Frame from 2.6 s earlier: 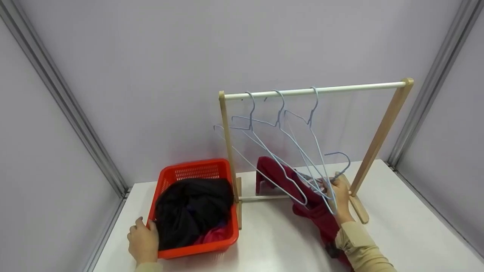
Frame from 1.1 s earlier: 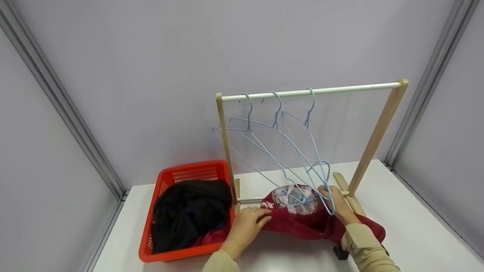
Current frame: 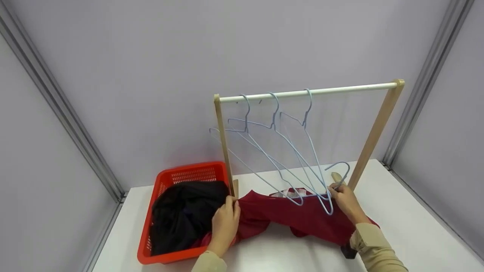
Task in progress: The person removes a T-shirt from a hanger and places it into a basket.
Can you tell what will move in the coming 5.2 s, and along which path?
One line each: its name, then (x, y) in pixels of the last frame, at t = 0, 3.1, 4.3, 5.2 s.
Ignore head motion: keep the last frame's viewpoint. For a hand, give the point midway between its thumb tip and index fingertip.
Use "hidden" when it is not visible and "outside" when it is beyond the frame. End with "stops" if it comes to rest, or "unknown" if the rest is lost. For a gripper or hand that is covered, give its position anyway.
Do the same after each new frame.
dark red T-shirt: (293, 215) (292, 229) (286, 228) (290, 232)
light blue wire hanger: (327, 193) (311, 190) (314, 185) (327, 173)
left hand: (238, 200) (287, 227) (261, 210) (268, 225)
right hand: (327, 189) (297, 186) (310, 183) (327, 159)

